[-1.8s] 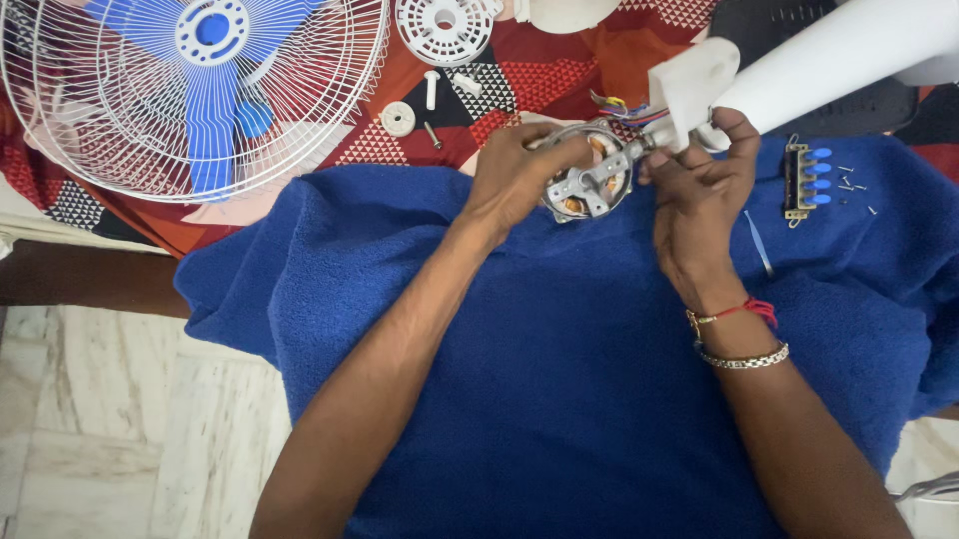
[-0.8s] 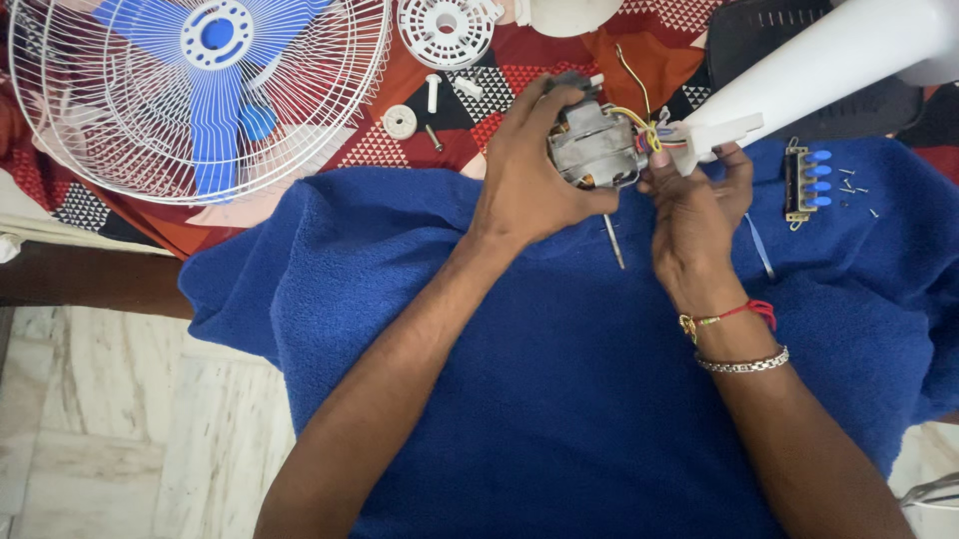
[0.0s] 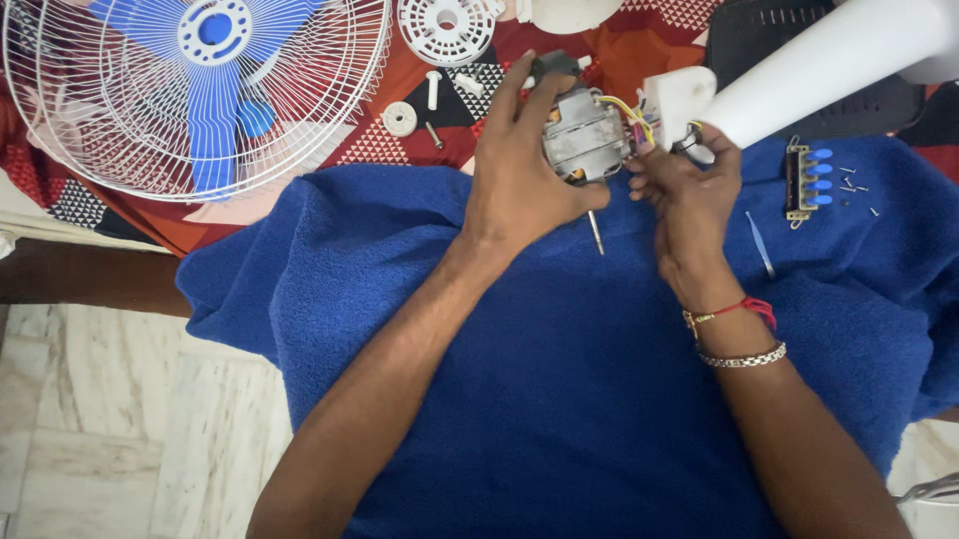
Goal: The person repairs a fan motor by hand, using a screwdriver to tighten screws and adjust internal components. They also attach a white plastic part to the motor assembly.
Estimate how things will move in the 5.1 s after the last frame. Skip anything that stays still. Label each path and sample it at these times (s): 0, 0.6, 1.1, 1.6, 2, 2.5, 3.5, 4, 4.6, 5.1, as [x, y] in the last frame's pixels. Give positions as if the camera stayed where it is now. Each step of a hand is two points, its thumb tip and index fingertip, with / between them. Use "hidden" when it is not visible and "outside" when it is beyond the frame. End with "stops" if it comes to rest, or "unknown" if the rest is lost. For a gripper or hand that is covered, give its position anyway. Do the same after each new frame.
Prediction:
metal fan motor: [581, 135] [600, 144] [585, 165] [577, 140] [601, 144] [581, 147] [595, 139] [581, 136] [587, 137] [590, 138]
white plastic pivot bracket: [677, 102] [691, 118] [688, 105] [672, 99] [693, 120] [693, 150] [690, 116] [700, 122] [693, 114] [702, 140]
left hand: [595, 189]/[567, 80] [602, 210]/[601, 99] [591, 172]/[576, 144] [605, 180]/[556, 87] [610, 211]/[596, 95] [603, 184]/[556, 108] [609, 196]/[592, 86] [603, 175]/[562, 90] [606, 198]/[569, 90] [608, 200]/[581, 83]
right hand: [646, 153]/[695, 129] [648, 167]/[689, 143] [648, 147]/[708, 113] [654, 147]/[692, 138] [655, 163]/[698, 156] [651, 162]/[705, 123] [652, 166]/[695, 141] [653, 156]/[708, 126] [649, 149]/[691, 124] [652, 150]/[697, 128]

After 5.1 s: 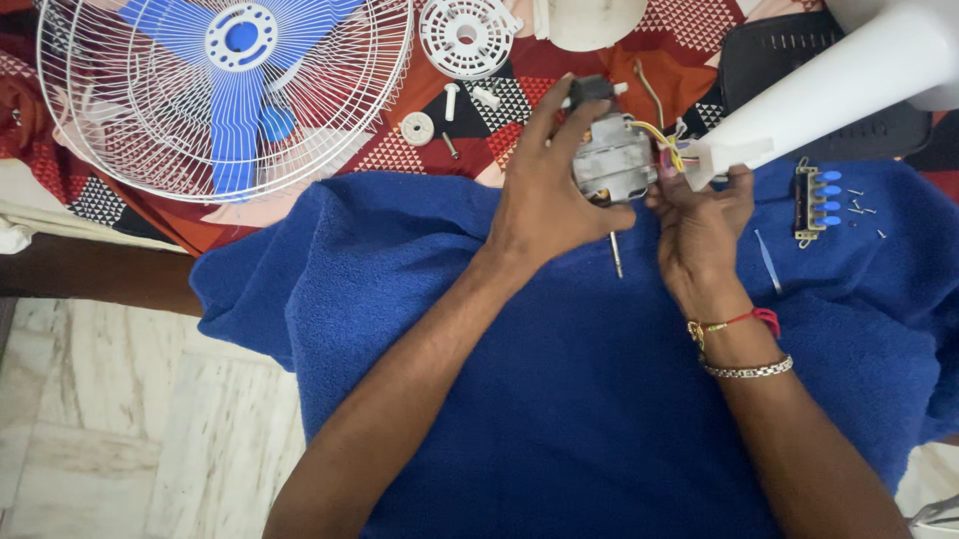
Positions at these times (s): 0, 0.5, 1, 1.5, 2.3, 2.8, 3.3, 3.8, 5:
metal fan motor: [610, 153] [590, 159] [622, 156] [600, 160] [612, 152] [620, 160] [601, 181] [620, 155] [595, 178]
white plastic pivot bracket: [716, 159] [699, 154] [711, 157] [713, 163] [700, 138] [709, 151] [707, 150] [705, 146] [703, 117]
left hand: [625, 214]/[603, 100] [609, 185]/[566, 114] [620, 219]/[637, 117] [618, 192]/[582, 108] [618, 210]/[610, 105] [618, 218]/[622, 121] [614, 183]/[574, 150] [620, 212]/[621, 114] [610, 215]/[597, 135]
right hand: [667, 167]/[711, 147] [662, 172]/[697, 131] [663, 179]/[690, 159] [663, 168]/[707, 138] [666, 167]/[683, 157] [669, 177]/[688, 171] [666, 174]/[716, 143] [662, 178]/[693, 158] [719, 162]/[741, 127]

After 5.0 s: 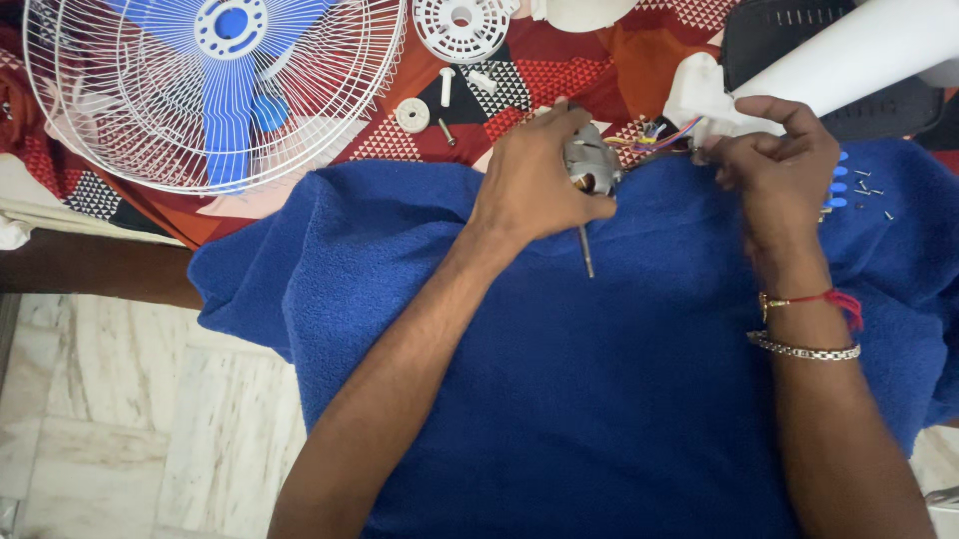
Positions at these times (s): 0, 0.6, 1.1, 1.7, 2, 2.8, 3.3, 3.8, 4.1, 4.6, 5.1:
metal fan motor: [587, 162] [566, 170] [565, 191] [565, 191] [565, 191] [569, 172] [556, 179] [550, 180] [553, 179] [556, 170] [550, 166]
white plastic pivot bracket: [700, 96] [665, 96] [624, 116] [641, 130] [650, 128] [674, 106] [656, 98] [647, 91] [625, 93] [648, 82] [622, 142]
left hand: [605, 200]/[589, 117] [590, 215]/[563, 107] [595, 102]/[595, 79] [616, 118]/[627, 89] [601, 115]/[601, 65] [614, 197]/[604, 138] [583, 189]/[567, 141] [564, 231]/[556, 125] [563, 229]/[558, 124] [561, 219]/[564, 92] [563, 218]/[557, 93]
right hand: [716, 143]/[739, 106] [686, 143]/[730, 106] [633, 154]/[683, 126] [682, 133]/[677, 103] [677, 129]/[670, 122] [710, 88]/[714, 116] [691, 89]/[680, 96] [672, 115]/[686, 57] [614, 178]/[705, 52] [696, 128]/[820, 72] [660, 160]/[659, 109]

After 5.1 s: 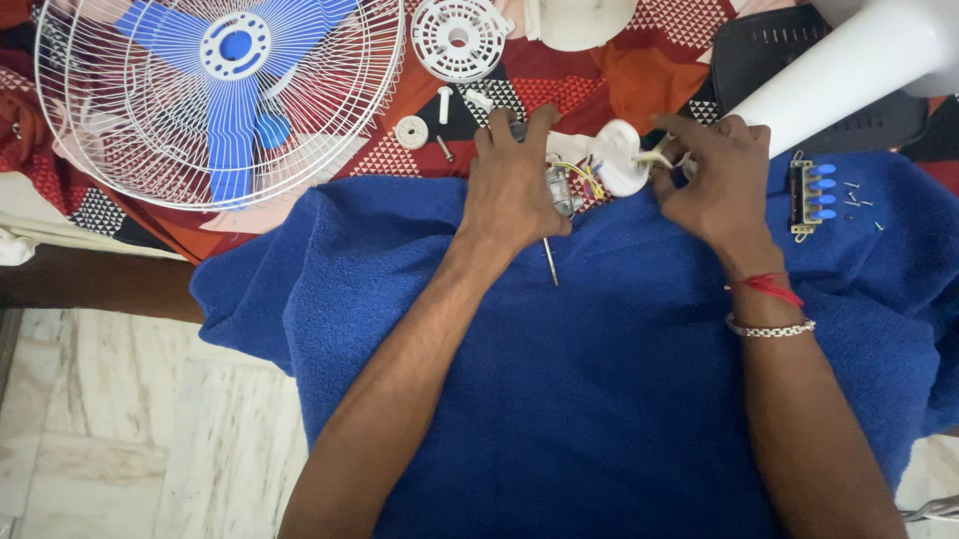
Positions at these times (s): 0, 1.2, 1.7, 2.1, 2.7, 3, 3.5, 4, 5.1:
metal fan motor: [548, 180] [554, 187] [552, 185] [554, 185] [554, 186] [556, 185] [525, 171] [525, 171] [548, 176]
white plastic pivot bracket: [619, 156] [682, 148] [660, 164] [665, 137] [657, 133] stops
small metal ring washer: hidden hidden hidden hidden [616, 195] [675, 178] [693, 188] [637, 220] [867, 249]
left hand: [561, 231]/[554, 109] [565, 235]/[567, 115] [559, 229]/[554, 117] [563, 225]/[548, 117] [563, 226]/[547, 115] [565, 225]/[550, 113] [647, 183]/[655, 162] [631, 212]/[638, 193] [545, 165]/[501, 126]
right hand: [656, 173]/[655, 124] [709, 107]/[731, 106] [615, 232]/[617, 212] [635, 210]/[633, 180] [612, 200]/[625, 184] [678, 183]/[688, 169] [688, 192]/[706, 178] [636, 231]/[648, 208] [867, 227]/[897, 241]

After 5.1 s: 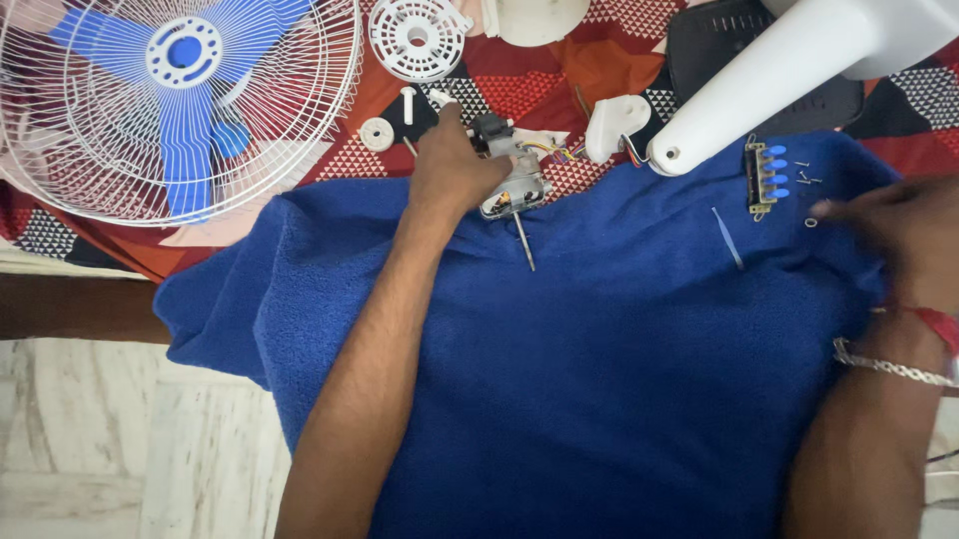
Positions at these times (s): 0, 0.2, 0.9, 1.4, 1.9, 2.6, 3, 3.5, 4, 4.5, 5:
metal fan motor: [511, 174] [507, 176] [515, 183] [517, 189] [525, 164] [568, 175] [569, 163] [520, 137] [523, 146] [504, 170] [514, 159]
white plastic pivot bracket: [614, 126] [614, 126] [614, 126] [614, 126] [612, 131] [654, 134] [638, 147] [622, 158] stops
left hand: [506, 163]/[461, 127] [522, 157]/[479, 148] [515, 180]/[483, 146] [542, 189]/[520, 161] [559, 195]/[513, 141] [586, 199]/[565, 131] [554, 194]/[567, 125] [559, 167]/[500, 104] [547, 185]/[486, 116] [509, 219]/[482, 145] [496, 219]/[475, 136]
right hand: [817, 203]/[845, 215] [875, 135]/[878, 151] [543, 221]/[554, 181] [555, 223]/[551, 181] [627, 161]/[644, 127] [657, 150]/[683, 120] [641, 152]/[662, 130] [579, 185]/[624, 123] [546, 202]/[568, 128] [558, 192]/[552, 157] [665, 167]/[671, 167]

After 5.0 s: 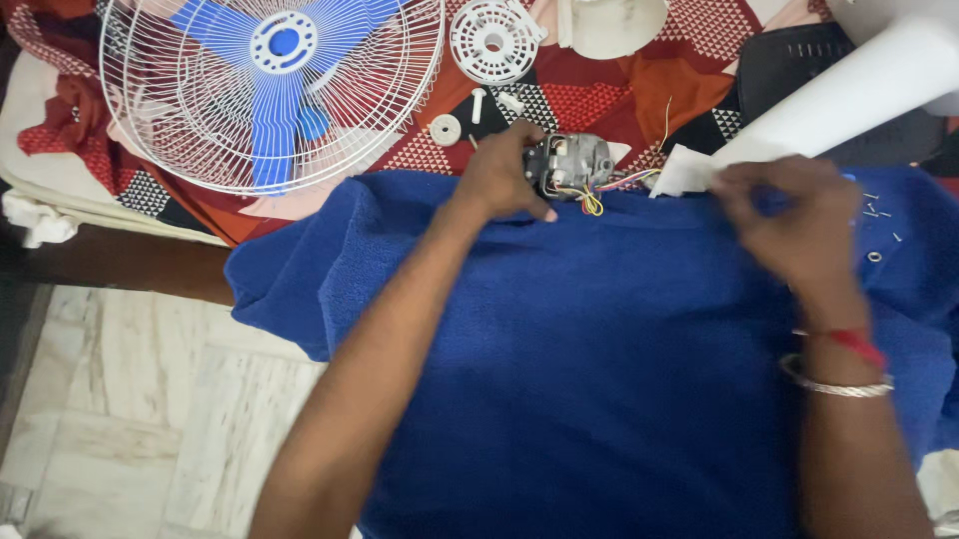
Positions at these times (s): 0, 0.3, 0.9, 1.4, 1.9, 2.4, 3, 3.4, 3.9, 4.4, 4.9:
metal fan motor: [574, 165] [585, 163] [583, 165] [558, 163] [556, 171] [564, 171] [556, 174] [556, 177] [545, 174] [547, 179] [564, 167]
small blue screwdriver: [794, 263] [799, 262] [715, 175] [551, 129] [537, 148] [538, 139] [529, 152] [534, 156] hidden hidden hidden
left hand: [549, 219]/[539, 139] [520, 200]/[528, 135] [530, 164]/[530, 146] [524, 163]/[524, 153] [524, 164]/[525, 153] [525, 167]/[525, 155] [523, 165]/[524, 155] [523, 166]/[525, 157] [522, 163]/[525, 155] [522, 158]/[527, 155] [524, 153]/[529, 152]
right hand: [723, 186]/[730, 187] [817, 260]/[821, 254] [738, 173]/[736, 173] [567, 139]/[594, 112] [558, 152]/[553, 134] [563, 147]/[563, 137] [559, 150]/[559, 143] [565, 151]/[566, 143] [542, 157]/[538, 151] [549, 154]/[536, 159] [549, 157]/[545, 152]

